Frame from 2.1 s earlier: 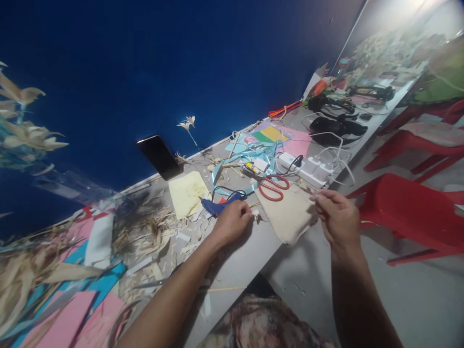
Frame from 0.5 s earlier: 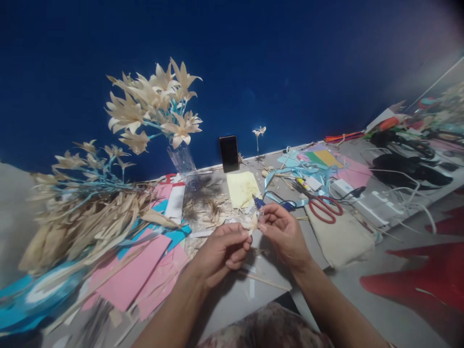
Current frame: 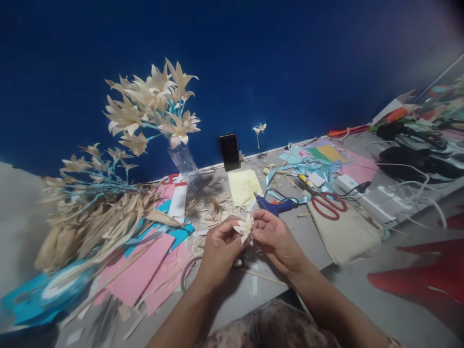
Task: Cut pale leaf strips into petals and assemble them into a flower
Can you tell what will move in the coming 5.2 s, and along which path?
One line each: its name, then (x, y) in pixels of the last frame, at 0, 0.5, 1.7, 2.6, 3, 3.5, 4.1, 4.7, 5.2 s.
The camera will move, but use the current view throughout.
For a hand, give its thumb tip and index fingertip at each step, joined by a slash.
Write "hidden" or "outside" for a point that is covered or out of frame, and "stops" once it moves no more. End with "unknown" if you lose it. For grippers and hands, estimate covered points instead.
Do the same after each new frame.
small pale husk flower: (244, 228) (232, 224) (245, 230) (233, 229) (234, 231) (234, 235) (234, 232) (246, 237) (258, 245)
left hand: (255, 236)/(250, 233) (237, 228)/(228, 225) (243, 236)/(237, 233) (237, 228)/(233, 235) (236, 229)/(230, 235) (237, 234)/(232, 240) (236, 233)/(230, 238) (242, 244)/(228, 235) (253, 253)/(242, 237)
right hand: (252, 234)/(251, 218) (249, 234)/(249, 231) (243, 242)/(248, 241) (244, 241)/(244, 234) (245, 238)/(244, 234) (246, 241)/(243, 232) (244, 243)/(240, 226) (244, 243)/(248, 235) (247, 249)/(250, 243)

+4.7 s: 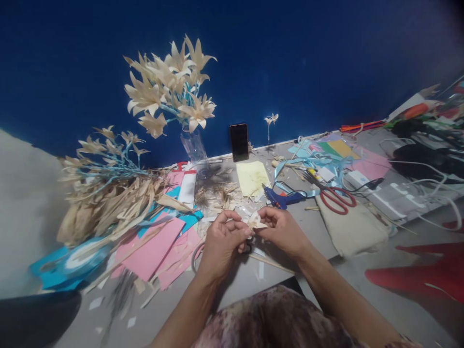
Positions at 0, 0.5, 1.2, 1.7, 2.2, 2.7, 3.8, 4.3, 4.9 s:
small pale husk flower: (255, 224) (267, 232) (261, 229) (253, 220) (251, 220) (251, 214) (251, 218) (253, 224) (262, 219)
left hand: (253, 230)/(238, 221) (263, 239)/(251, 223) (255, 231)/(254, 233) (244, 222)/(248, 225) (241, 221)/(246, 222) (244, 225)/(249, 214) (250, 217)/(249, 224) (253, 221)/(254, 228) (252, 225)/(259, 220)
right hand: (254, 229)/(257, 222) (256, 236)/(258, 231) (254, 239)/(258, 235) (254, 232)/(250, 226) (255, 235)/(248, 228) (260, 237)/(249, 224) (254, 223)/(256, 221) (257, 224)/(257, 222) (264, 223)/(259, 226)

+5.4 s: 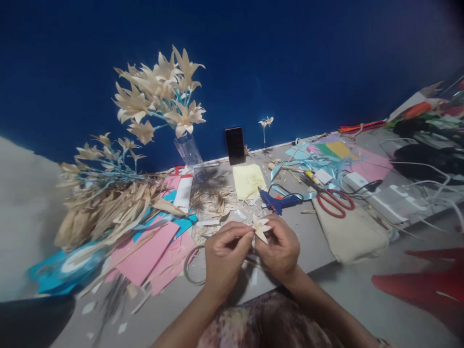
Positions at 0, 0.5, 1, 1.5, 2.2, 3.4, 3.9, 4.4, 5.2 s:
small pale husk flower: (260, 228) (263, 229) (264, 236) (266, 244) (256, 232) (249, 232) (238, 238) (235, 227) (250, 230)
left hand: (250, 231)/(256, 233) (254, 236)/(263, 228) (257, 238)/(255, 236) (262, 243)/(259, 236) (248, 238)/(247, 242) (249, 237)/(241, 238) (241, 247)/(234, 244) (234, 231)/(227, 231) (245, 239)/(241, 237)
right hand: (258, 234)/(258, 233) (262, 230)/(261, 233) (262, 241)/(261, 243) (261, 240)/(262, 245) (252, 241)/(254, 236) (250, 240)/(249, 232) (238, 245)/(236, 237) (232, 229)/(232, 226) (244, 237)/(249, 238)

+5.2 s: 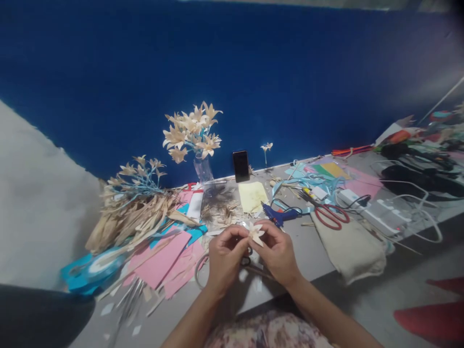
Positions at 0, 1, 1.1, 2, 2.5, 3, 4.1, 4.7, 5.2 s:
small pale husk flower: (256, 233) (247, 223) (243, 221) (234, 221) (231, 229) (240, 230) (244, 231) (241, 232) (239, 228)
left hand: (251, 240)/(248, 239) (249, 229)/(246, 235) (246, 226)/(241, 231) (235, 223)/(235, 230) (231, 230)/(231, 233) (240, 231)/(237, 237) (246, 235)/(245, 237) (237, 233)/(236, 235) (241, 230)/(240, 234)
right hand: (251, 239)/(255, 240) (247, 226)/(256, 225) (246, 225)/(249, 225) (262, 242)/(262, 254) (246, 233)/(246, 239) (250, 232)/(248, 232) (253, 230)/(250, 230) (250, 229)/(249, 231) (250, 228)/(248, 232)

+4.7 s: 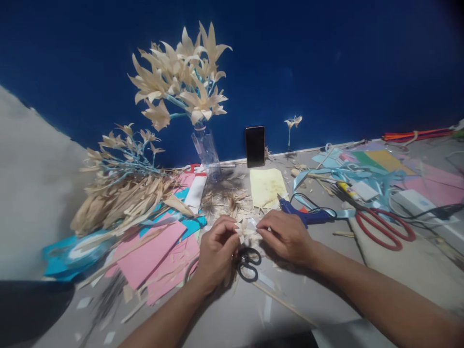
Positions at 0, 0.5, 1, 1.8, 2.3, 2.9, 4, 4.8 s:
small pale husk flower: (247, 234) (244, 228) (259, 248) (261, 253) (248, 232) (242, 229) (246, 239) (209, 211)
left hand: (241, 234)/(239, 237) (247, 231)/(245, 235) (259, 249)/(257, 259) (256, 251)/(261, 262) (251, 240)/(246, 242) (250, 237)/(245, 239) (249, 243)/(239, 241) (220, 218)/(217, 224)
right hand: (260, 231)/(258, 233) (260, 230)/(257, 234) (260, 246)/(254, 237) (260, 247)/(265, 250) (261, 219)/(263, 227) (254, 241)/(258, 240) (255, 246)/(257, 246) (271, 220)/(272, 225)

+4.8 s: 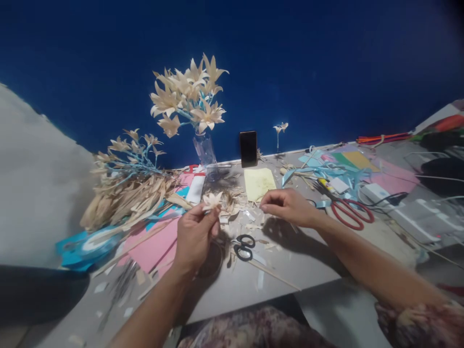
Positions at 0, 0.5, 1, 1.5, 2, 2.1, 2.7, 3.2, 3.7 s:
small pale husk flower: (212, 202) (190, 250) (224, 244) (234, 232) (239, 224) (238, 228) (232, 240) (223, 251) (205, 262)
left hand: (222, 207)/(219, 213) (206, 251)/(207, 251) (231, 241)/(235, 251) (231, 230)/(239, 230) (232, 231)/(234, 219) (230, 231)/(232, 225) (221, 241)/(224, 242) (229, 250)/(223, 253) (214, 265)/(211, 275)
right hand: (262, 209)/(263, 213) (272, 264)/(275, 264) (240, 245)/(242, 250) (231, 232)/(235, 235) (235, 228)/(238, 230) (232, 229)/(236, 232) (220, 250)/(228, 244) (224, 253)/(231, 252) (251, 230)/(253, 240)

